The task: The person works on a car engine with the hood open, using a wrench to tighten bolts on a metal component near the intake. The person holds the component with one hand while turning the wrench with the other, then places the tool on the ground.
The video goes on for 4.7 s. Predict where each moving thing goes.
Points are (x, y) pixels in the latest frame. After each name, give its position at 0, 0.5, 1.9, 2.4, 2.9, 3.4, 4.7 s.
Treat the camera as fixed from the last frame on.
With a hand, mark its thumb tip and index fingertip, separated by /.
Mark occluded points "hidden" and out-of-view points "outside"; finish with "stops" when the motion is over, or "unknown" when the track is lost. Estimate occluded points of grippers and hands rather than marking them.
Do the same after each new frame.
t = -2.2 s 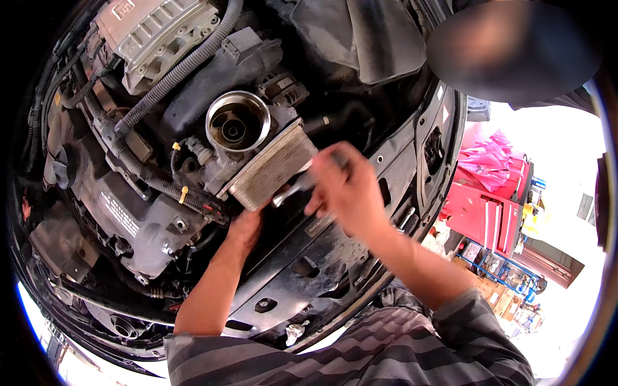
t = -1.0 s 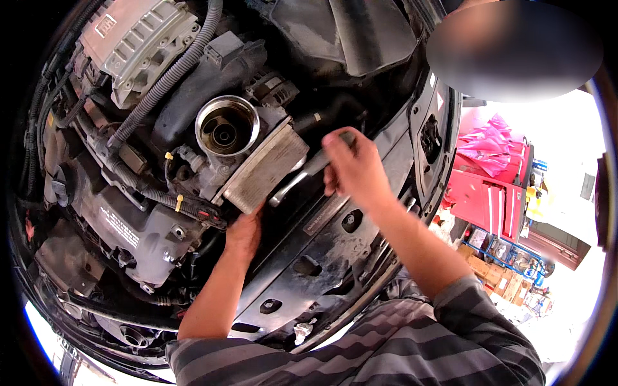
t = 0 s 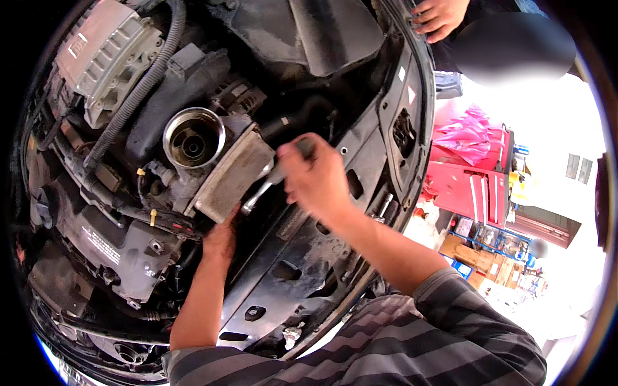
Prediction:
ratchet wrench with gray handle: (273, 179) (262, 185) (283, 184) (266, 235) (283, 207) (287, 178) (283, 177)
left hand: (228, 206)/(226, 194) (231, 197)/(236, 189) (258, 213)/(249, 196) (243, 209)/(242, 199) (247, 212)/(243, 200) (239, 205)/(240, 196) (266, 206)/(247, 189)
right hand: (274, 161)/(284, 166) (257, 191)/(269, 184) (283, 171)/(301, 167) (256, 240)/(277, 234) (270, 198)/(287, 197) (290, 149)/(298, 152) (298, 137)/(314, 144)

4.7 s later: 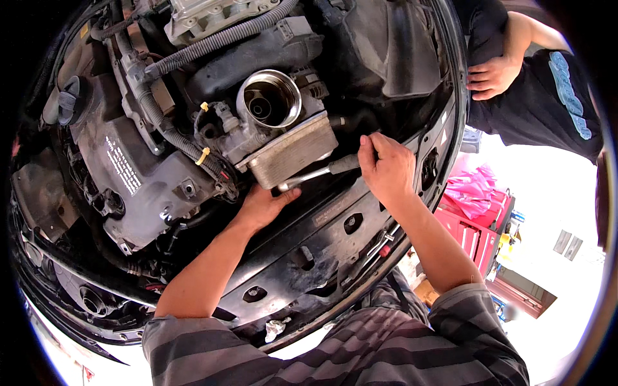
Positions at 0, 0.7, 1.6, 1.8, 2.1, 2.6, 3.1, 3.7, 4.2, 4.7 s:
ratchet wrench with gray handle: (330, 169) (328, 162) (329, 173) (332, 165) (332, 161) (326, 165) (331, 162) (321, 169) (331, 161) (332, 155)
left hand: (301, 191)/(282, 170) (296, 180)/(298, 175) (306, 182)/(294, 172) (306, 183)/(292, 166) (306, 187)/(289, 164) (305, 188)/(296, 165) (296, 175)/(299, 188) (290, 165)/(295, 166) (287, 175)/(295, 169) (294, 185)/(295, 173)
right hand: (362, 138)/(372, 149) (364, 130)/(366, 141) (353, 154)/(364, 162) (364, 138)/(368, 143) (363, 135)/(367, 140) (353, 142)/(369, 150) (358, 132)/(363, 141) (332, 158)/(347, 159) (352, 134)/(363, 145) (351, 127)/(357, 133)

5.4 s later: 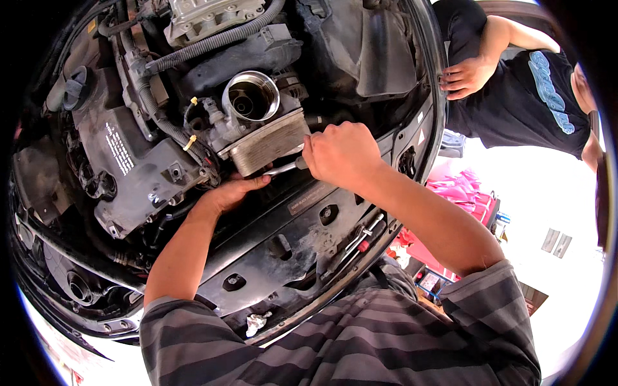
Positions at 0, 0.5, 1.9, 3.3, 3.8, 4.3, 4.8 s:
ratchet wrench with gray handle: (299, 163) (304, 158) (297, 154) (278, 169) (291, 170) (291, 171) (297, 169)
left hand: (269, 179)/(272, 167) (269, 178)/(270, 166) (261, 160)/(246, 158) (234, 175)/(227, 167) (237, 170)/(228, 169) (235, 178)/(236, 175) (230, 171)/(246, 171)
right hand: (309, 144)/(327, 154) (316, 136)/(334, 146) (314, 133)/(330, 143) (298, 145)/(318, 145) (315, 143)/(320, 149) (325, 136)/(326, 151) (325, 130)/(323, 148)

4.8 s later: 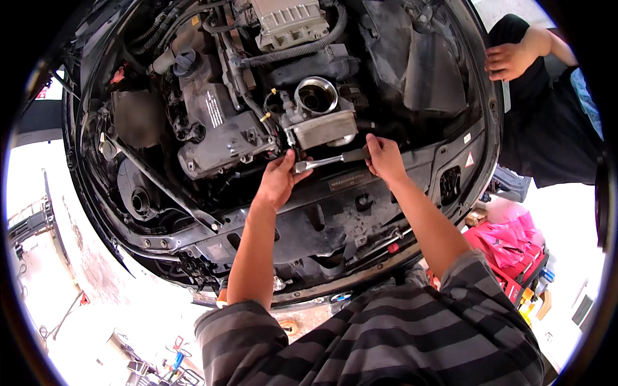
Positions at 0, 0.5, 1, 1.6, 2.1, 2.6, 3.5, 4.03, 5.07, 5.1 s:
ratchet wrench with gray handle: (342, 158) (336, 160) (315, 164) (284, 185) (291, 177) (318, 162) (291, 155) (340, 156) (323, 162) (292, 168)
left hand: (291, 148)/(303, 153) (295, 149)/(297, 154) (293, 148)/(293, 152) (266, 151)/(288, 150) (271, 156)/(286, 151) (281, 152)/(291, 149) (267, 165)/(280, 159) (265, 166)/(279, 161) (267, 170)/(280, 166) (266, 171)/(279, 167)
right hand: (368, 131)/(366, 147) (357, 140)/(356, 150) (303, 162)/(312, 161) (278, 193)/(288, 189) (279, 192)/(282, 188) (323, 156)/(323, 158) (295, 162)/(307, 164) (363, 134)/(362, 142) (328, 161)/(318, 150) (297, 191)/(288, 184)

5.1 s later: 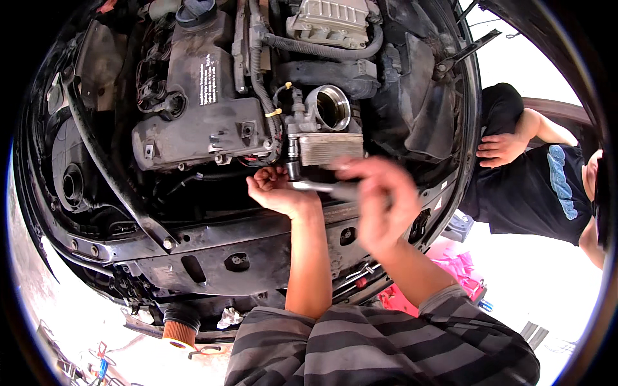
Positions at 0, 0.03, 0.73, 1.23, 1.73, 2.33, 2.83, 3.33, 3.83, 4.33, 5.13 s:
ratchet wrench with gray handle: (333, 189) (291, 188) (328, 198) (318, 194) (369, 208) (387, 174) (374, 174) (362, 182) (379, 172) (377, 172) (374, 168)
left hand: (246, 180)/(264, 179) (243, 180)/(261, 179) (234, 192)/(262, 197) (263, 162)/(275, 165) (327, 183)/(329, 184) (340, 157)/(343, 160) (337, 155)/(341, 157) (344, 156)/(341, 157) (325, 149)/(327, 150) (341, 154)/(339, 152) (333, 155)/(330, 150)
right hand: (356, 193)/(350, 177) (313, 223)/(304, 213) (387, 237)/(386, 237) (366, 218)/(370, 224) (429, 206)/(420, 213) (432, 152)/(429, 165) (414, 160)/(410, 169) (395, 179)/(398, 179) (413, 167)/(413, 166) (405, 169)/(408, 170) (409, 157)/(411, 158)

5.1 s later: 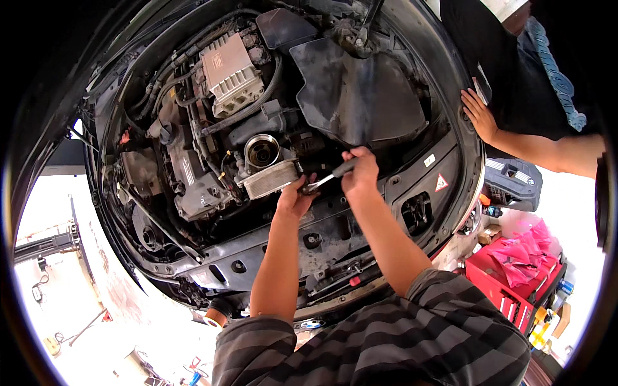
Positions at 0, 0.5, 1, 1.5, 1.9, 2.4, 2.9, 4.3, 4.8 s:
ratchet wrench with gray handle: (333, 175) (335, 176) (314, 182) (301, 182) (326, 181) (312, 183) (302, 180) (334, 183) (336, 177)
right hand: (352, 153)/(355, 153) (344, 161)/(345, 157) (313, 178)/(311, 176) (307, 172)/(304, 169) (333, 165)/(334, 161) (324, 163)/(324, 163) (307, 179)/(308, 176) (345, 163)/(344, 160) (354, 154)/(349, 149)

